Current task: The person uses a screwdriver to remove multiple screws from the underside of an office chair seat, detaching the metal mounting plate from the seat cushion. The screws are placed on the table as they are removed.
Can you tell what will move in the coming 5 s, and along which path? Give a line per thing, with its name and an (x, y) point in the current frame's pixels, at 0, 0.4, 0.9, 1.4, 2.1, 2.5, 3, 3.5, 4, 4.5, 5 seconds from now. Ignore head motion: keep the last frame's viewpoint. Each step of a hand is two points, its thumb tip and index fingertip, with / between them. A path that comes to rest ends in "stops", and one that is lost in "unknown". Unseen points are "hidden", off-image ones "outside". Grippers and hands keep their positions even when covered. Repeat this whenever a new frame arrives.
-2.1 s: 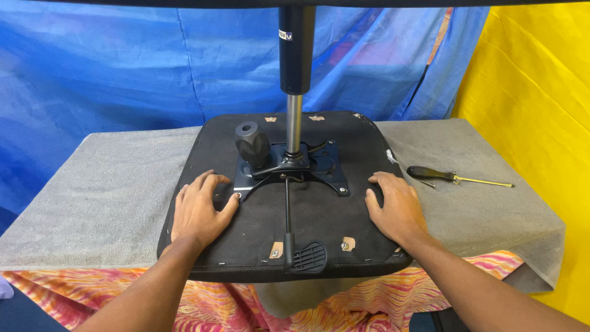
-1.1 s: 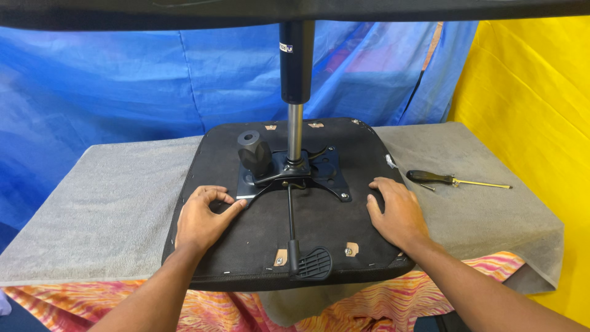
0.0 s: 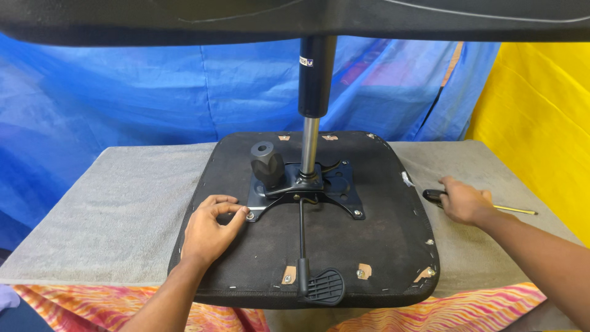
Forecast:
black-handled screwdriver: (441, 196) (449, 206) (458, 143) (401, 175) (418, 165) (398, 163) (390, 146) (377, 153) (395, 143) (409, 138) (391, 137)
left hand: (244, 212)/(243, 210) (243, 208)/(241, 210) (242, 202)/(240, 206) (305, 176)/(303, 180) (353, 205)/(360, 197) (353, 206)/(360, 198) (361, 203)/(357, 200) (358, 205)/(356, 200) (353, 208)/(351, 202) (355, 211)/(350, 205) (353, 213)/(348, 207)
right hand: (443, 198)/(443, 183) (446, 211)/(448, 195) (447, 150)/(461, 129) (398, 138)/(411, 119) (382, 134)/(413, 120) (373, 134)/(410, 120) (382, 117)/(419, 118) (403, 104)/(386, 115) (407, 96)/(388, 113) (404, 93)/(385, 113) (401, 89)/(369, 126)

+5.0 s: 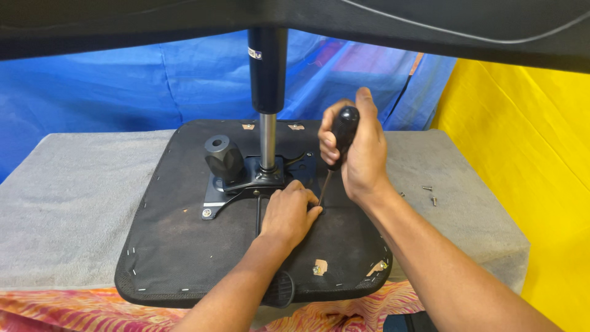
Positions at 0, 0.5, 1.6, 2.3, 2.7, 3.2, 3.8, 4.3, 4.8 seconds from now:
black-handled screwdriver: (336, 161) (335, 157) (335, 161) (332, 166) (333, 165) (339, 161) (334, 163) (323, 148) (323, 169)
right hand: (365, 87)/(331, 126) (374, 92)/(330, 118) (360, 95)/(341, 116) (352, 102)/(334, 122) (375, 90)/(335, 130) (391, 95)/(347, 122) (371, 100)/(336, 118) (338, 120)/(320, 131) (327, 111)/(322, 130)

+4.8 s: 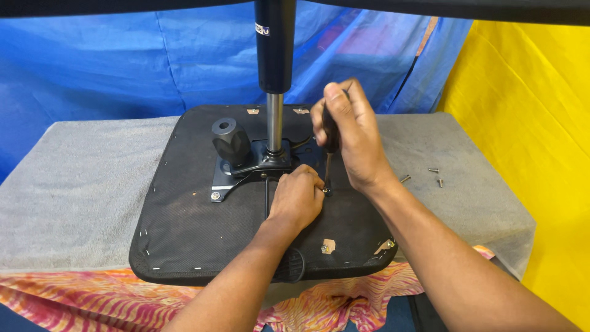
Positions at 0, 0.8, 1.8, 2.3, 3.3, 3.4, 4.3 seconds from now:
black-handled screwdriver: (331, 146) (354, 135) (360, 140) (346, 136) (348, 135) (346, 134) (344, 138)
right hand: (335, 87)/(329, 107) (413, 68)/(361, 98) (414, 76)/(368, 109) (396, 66)/(349, 102) (383, 69)/(356, 93) (386, 66)/(349, 94) (382, 67)/(343, 92)

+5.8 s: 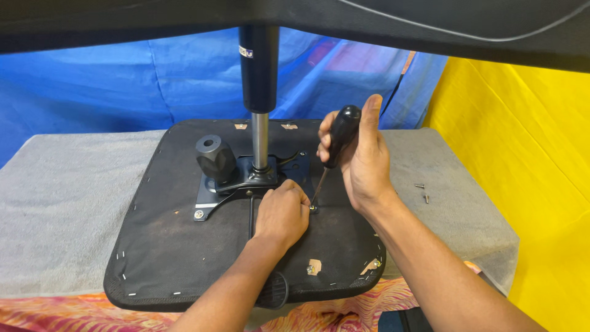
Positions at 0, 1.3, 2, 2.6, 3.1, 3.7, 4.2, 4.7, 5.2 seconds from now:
black-handled screwdriver: (331, 160) (338, 160) (335, 161) (373, 160) (388, 172) (374, 214) (414, 221) (404, 245) (405, 253)
small metal screw: (313, 207) (313, 207) (313, 206) (316, 203) (312, 201) (320, 189) (381, 188) (400, 204) (400, 204)
left hand: (301, 204)/(305, 208) (298, 205)/(306, 205) (300, 205)/(307, 203) (312, 208)/(305, 204) (309, 200)/(302, 198) (311, 185)/(306, 183) (254, 185)/(250, 185) (140, 274)/(104, 293) (119, 278)/(135, 304)
right hand: (383, 100)/(332, 132) (391, 107)/(340, 125) (392, 105)/(332, 131) (455, 115)/(399, 131) (475, 150)/(424, 153) (331, 170)/(341, 175) (377, 189)/(382, 187) (359, 202)/(376, 222) (361, 208)/(377, 223)

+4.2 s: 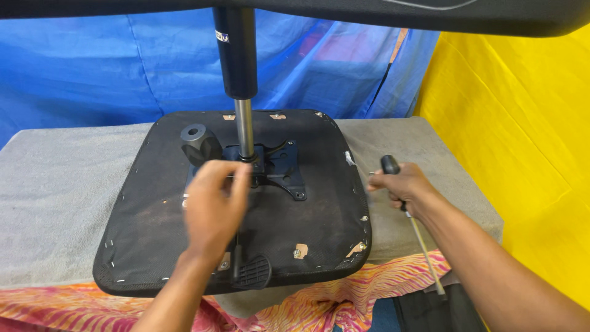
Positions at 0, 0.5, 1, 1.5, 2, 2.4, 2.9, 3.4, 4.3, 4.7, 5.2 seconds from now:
black-handled screwdriver: (406, 208) (396, 232) (396, 239) (386, 255) (376, 260) (373, 261) (370, 260) (370, 264) (342, 288) (385, 226) (338, 133)
black office chair seat with base: (242, 192) (242, 194) (246, 196) (235, 200) (236, 196) (240, 198) (240, 198) (246, 186) (238, 183) (229, 188) (229, 188)
small metal screw: (372, 174) (387, 189) stops
left hand: (246, 170)/(242, 170) (136, 258)/(101, 276) (115, 262)/(132, 289) (82, 254)/(96, 259) (87, 219)/(98, 235) (109, 207)/(138, 217) (101, 211)/(123, 226) (119, 179)/(137, 192) (115, 157)/(114, 170) (168, 147)/(166, 150) (289, 162)/(294, 158)
right hand: (370, 177)/(375, 176) (352, 190)/(369, 210) (354, 196)/(370, 210) (350, 216)/(364, 227) (356, 220)/(352, 222) (363, 196)/(345, 205) (357, 223)/(346, 222) (360, 225)/(351, 219) (310, 235)/(307, 248) (325, 195)/(346, 212) (323, 66)/(338, 89)

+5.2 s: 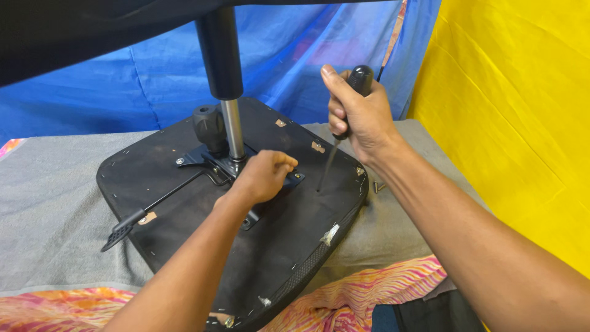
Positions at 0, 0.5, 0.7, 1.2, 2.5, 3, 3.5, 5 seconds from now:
black-handled screwdriver: (341, 135) (324, 126) (323, 124) (321, 117) (324, 123) (322, 116) (325, 126) (322, 123)
small metal screw: (299, 175) (298, 170) (298, 170) (297, 167) (304, 166) stops
left hand: (291, 165)/(296, 161) (298, 174)/(297, 169) (296, 175)/(299, 169) (293, 175)/(296, 170) (286, 181)/(287, 174) (292, 181)/(291, 176) stops
right hand: (325, 70)/(340, 92) (320, 69)/(330, 94) (318, 70)/(328, 93) (352, 56)/(325, 83) (355, 66)/(330, 94) (350, 66)/(327, 86) (362, 74)/(330, 96) (364, 71)/(323, 96)

